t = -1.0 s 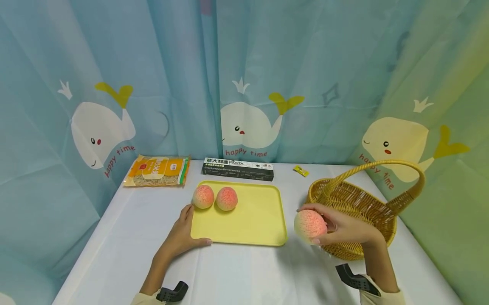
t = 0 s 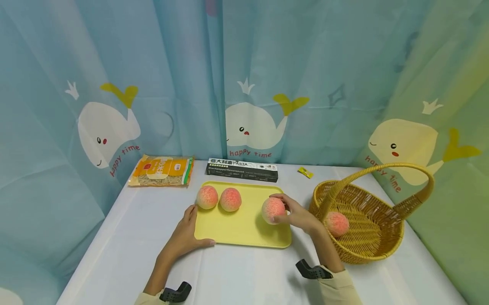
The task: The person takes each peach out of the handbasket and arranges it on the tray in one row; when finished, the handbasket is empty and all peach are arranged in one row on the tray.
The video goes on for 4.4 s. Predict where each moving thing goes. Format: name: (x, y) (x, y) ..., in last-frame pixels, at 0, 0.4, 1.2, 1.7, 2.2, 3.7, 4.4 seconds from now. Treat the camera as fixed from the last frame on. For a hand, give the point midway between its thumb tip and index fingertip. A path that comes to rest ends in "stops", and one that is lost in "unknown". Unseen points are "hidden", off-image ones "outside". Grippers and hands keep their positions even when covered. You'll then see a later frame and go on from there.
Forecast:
pink and yellow peach: (274, 211) (262, 206) (257, 203) stops
right hand: (280, 208) (269, 203) (266, 201) (264, 201) (264, 201) (274, 199) (318, 225)

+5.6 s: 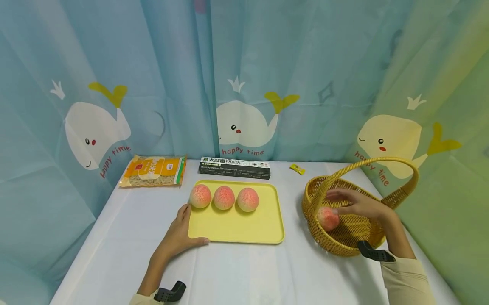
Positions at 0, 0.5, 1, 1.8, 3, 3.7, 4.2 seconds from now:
pink and yellow peach: (328, 219) (328, 219) (327, 218) (329, 218) (342, 204) (347, 215) (338, 233)
right hand: (339, 203) (336, 210) (335, 214) (337, 216) (347, 202) (352, 212) (343, 232)

